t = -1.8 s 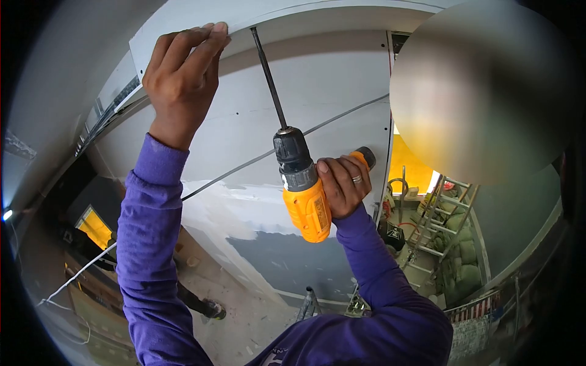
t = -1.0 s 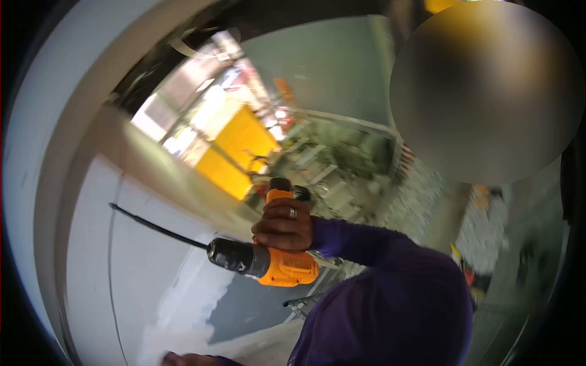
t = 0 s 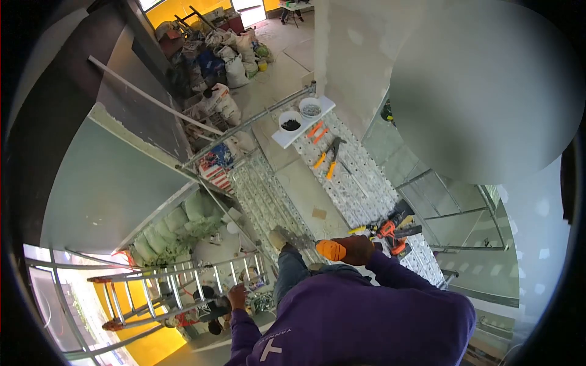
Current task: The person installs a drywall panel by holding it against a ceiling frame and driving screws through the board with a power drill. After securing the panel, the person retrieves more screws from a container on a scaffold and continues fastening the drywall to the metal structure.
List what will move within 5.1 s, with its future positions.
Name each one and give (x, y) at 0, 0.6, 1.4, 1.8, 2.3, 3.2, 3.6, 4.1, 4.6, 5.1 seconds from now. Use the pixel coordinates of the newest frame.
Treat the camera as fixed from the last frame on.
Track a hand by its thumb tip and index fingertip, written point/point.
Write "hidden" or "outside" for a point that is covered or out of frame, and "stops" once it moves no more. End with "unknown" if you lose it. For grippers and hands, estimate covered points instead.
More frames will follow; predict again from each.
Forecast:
orange cordless drill: (333, 249) (314, 189) (306, 171) (305, 166) (305, 158) (232, 117) (166, 174) (133, 224) (140, 259) (162, 349)
handful of black screws: hidden (285, 113) (292, 121) (291, 116) (284, 110) (172, 160) (154, 260) (117, 315) (148, 353) hidden
left hand: (240, 286)/(243, 285) (254, 164)/(254, 158) (295, 126)/(295, 126) (294, 121)/(293, 120) (287, 112)/(287, 113) (181, 166)/(183, 160) (156, 257)/(158, 252) (122, 320)/(121, 316) outside/(153, 358) unknown
right hand: (335, 255)/(333, 246) (310, 191)/(315, 186) (304, 172)/(309, 170) (302, 168)/(308, 164) (302, 160)/(309, 156) (232, 126)/(233, 121) (169, 193)/(165, 188) (143, 231)/(138, 233) (155, 262)/(151, 267) (180, 358)/(174, 360)

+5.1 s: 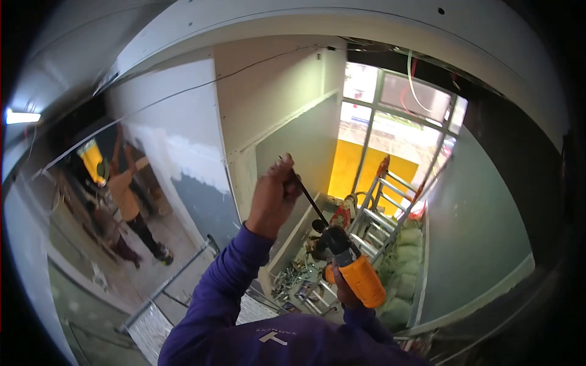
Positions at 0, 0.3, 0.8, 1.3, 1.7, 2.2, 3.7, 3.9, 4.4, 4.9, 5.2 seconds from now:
orange cordless drill: (353, 265) (327, 251) (352, 230) (346, 210) (352, 209) (344, 201) (333, 175) (339, 205) (389, 269) (471, 274) (473, 268)
handful of black screws: (288, 181) (281, 137) hidden hidden hidden hidden (249, 238) (261, 223) (405, 141) (506, 177) hidden
black drywall screw: (282, 160) (287, 110) (352, 54) (326, 30) (340, 27) (342, 20) hidden hidden hidden hidden hidden
left hand: (288, 158)/(291, 168) (288, 108)/(290, 121) (280, 31)/(280, 15) (291, 19)/(296, 6) (293, 17)/(299, 6) (296, 16)/(306, 6) (249, 226)/(251, 232) (264, 210)/(266, 215) (407, 118)/(410, 133) (511, 154)/(510, 167) (553, 156)/(545, 169)
right hand: (334, 271)/(337, 262) (309, 249)/(316, 238) (340, 218)/(343, 204) (331, 205)/(343, 188) (352, 200)/(346, 181) (332, 180)/(338, 171) (352, 170)/(355, 164) (361, 201)/(367, 190) (391, 262)/(403, 248) (461, 271)/(471, 262) (463, 252)/(473, 242)

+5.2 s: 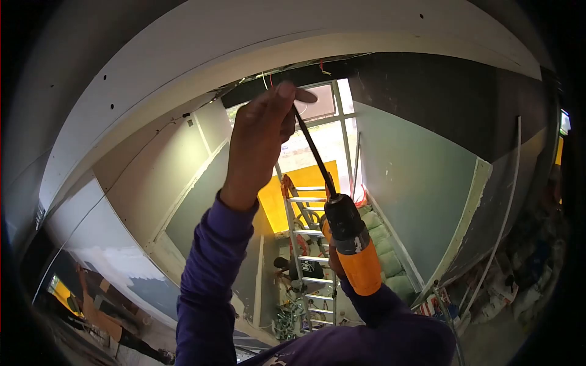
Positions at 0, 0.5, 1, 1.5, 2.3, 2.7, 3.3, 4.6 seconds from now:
orange cordless drill: (353, 244) (342, 230) (340, 229) (331, 219) (330, 210) (313, 232) (335, 235) (314, 244)
handful of black screws: hidden hidden hidden hidden (223, 242) (179, 193) (217, 158) hidden
left hand: (283, 84)/(307, 102) (283, 61)/(303, 81) (228, 69)/(226, 54) (234, 58)/(236, 52) (220, 233)/(220, 230) (174, 177)/(181, 180) (221, 139)/(225, 142) (165, 135)/(185, 143)
right hand: (325, 237)/(331, 221) (314, 220)/(317, 205) (330, 215)/(323, 207) (312, 208)/(321, 191) (314, 202)/(320, 197) (294, 231)/(304, 216) (307, 239)/(337, 213) (291, 251)/(301, 237)

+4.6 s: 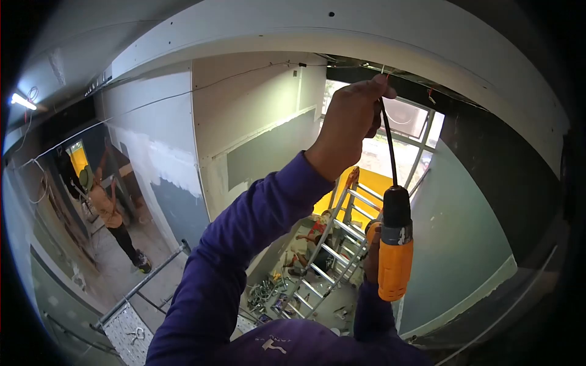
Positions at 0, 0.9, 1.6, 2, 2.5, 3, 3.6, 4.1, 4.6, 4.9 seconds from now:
orange cordless drill: (396, 242) (439, 247) (422, 224) (424, 223) (421, 235) (397, 236) (383, 229) (392, 217) (395, 204) (397, 204)
handful of black screws: hidden (408, 108) hidden hidden hidden hidden hidden hidden hidden (288, 209)
drywall screw: hidden hidden hidden hidden (475, 86) (434, 74) (401, 58) (413, 55) hidden hidden
left hand: (377, 79)/(390, 99) (413, 95)/(418, 105) (460, 110)/(468, 113) (473, 88)/(475, 95) (485, 99)/(488, 113) (440, 87)/(452, 102) (421, 73)/(420, 65) (405, 53)/(418, 48) (340, 101)/(342, 92) (288, 200)/(294, 198)
right hand: (373, 237)/(388, 229) (421, 237)/(436, 227) (412, 209)/(421, 203) (431, 206)/(433, 209) (426, 218)/(430, 214) (411, 218)/(406, 213) (383, 211)/(383, 201) (394, 201)/(397, 195) (403, 191)/(418, 187) (407, 198)/(422, 193)

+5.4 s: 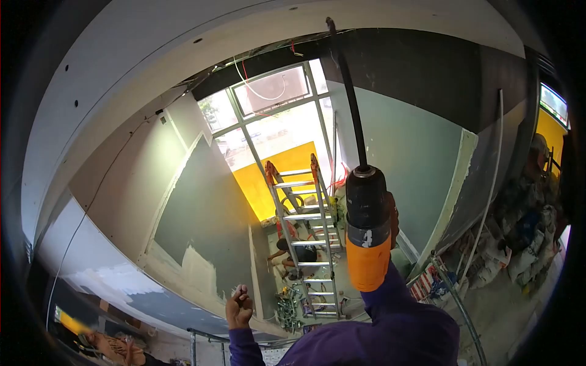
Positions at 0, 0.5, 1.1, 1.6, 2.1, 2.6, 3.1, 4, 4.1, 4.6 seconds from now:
orange cordless drill: (368, 231) (365, 229) (406, 261) (454, 270) (495, 193) (492, 149) (476, 148) (487, 139) (477, 142) (474, 137)
handful of black screws: (242, 296) (258, 298) (348, 174) (449, 147) hidden hidden hidden hidden hidden hidden
black drywall screw: hidden hidden hidden hidden hidden (485, 40) (475, 36) (460, 29) (447, 25) (443, 20)
left hand: (239, 291)/(239, 287) (249, 286)/(255, 288) (339, 151)/(348, 162) (448, 125)/(448, 134) (504, 72)/(503, 81) (499, 52)/(494, 58) (500, 52)/(492, 55) (493, 41)/(502, 37) (487, 36)/(497, 34) (488, 39)/(497, 35)
right hand: (364, 208)/(361, 199) (362, 209)/(368, 197) (403, 268)/(404, 254) (438, 270)/(446, 251) (481, 192)/(482, 184) (485, 146)/(481, 141) (471, 144)/(468, 140) (480, 135)/(476, 133) (468, 137)/(465, 137) (464, 132)/(461, 131)

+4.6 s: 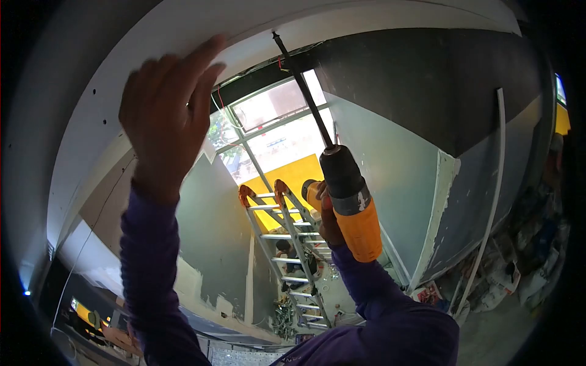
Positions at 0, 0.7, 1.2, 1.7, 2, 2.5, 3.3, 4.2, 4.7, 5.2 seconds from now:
orange cordless drill: (351, 202) (340, 204) (355, 302) (356, 344) (388, 317) (448, 249) (485, 158) (463, 148) (464, 144) (450, 200)
handful of black screws: hidden (254, 297) (291, 262) (365, 260) (362, 233) (413, 151) hidden hidden (302, 277) (292, 241)
black drywall screw: hidden hidden hidden hidden hidden hidden (464, 23) (420, 10) hidden hidden
left hand: (212, 72)/(213, 48) (252, 289)/(254, 285) (291, 252)/(297, 252) (366, 250)/(378, 251) (361, 218)/(365, 226) (404, 127)/(412, 144) (484, 35)/(476, 47) (453, 22)/(464, 15) (296, 271)/(297, 270) (283, 235)/(288, 231)
right hand: (320, 199)/(323, 195) (339, 186)/(352, 175) (369, 294)/(379, 284) (366, 342)/(378, 333) (386, 316)/(397, 302) (435, 252)/(437, 234) (471, 159)/(469, 153) (446, 148)/(442, 135) (458, 143)/(457, 137) (427, 202)/(428, 193)

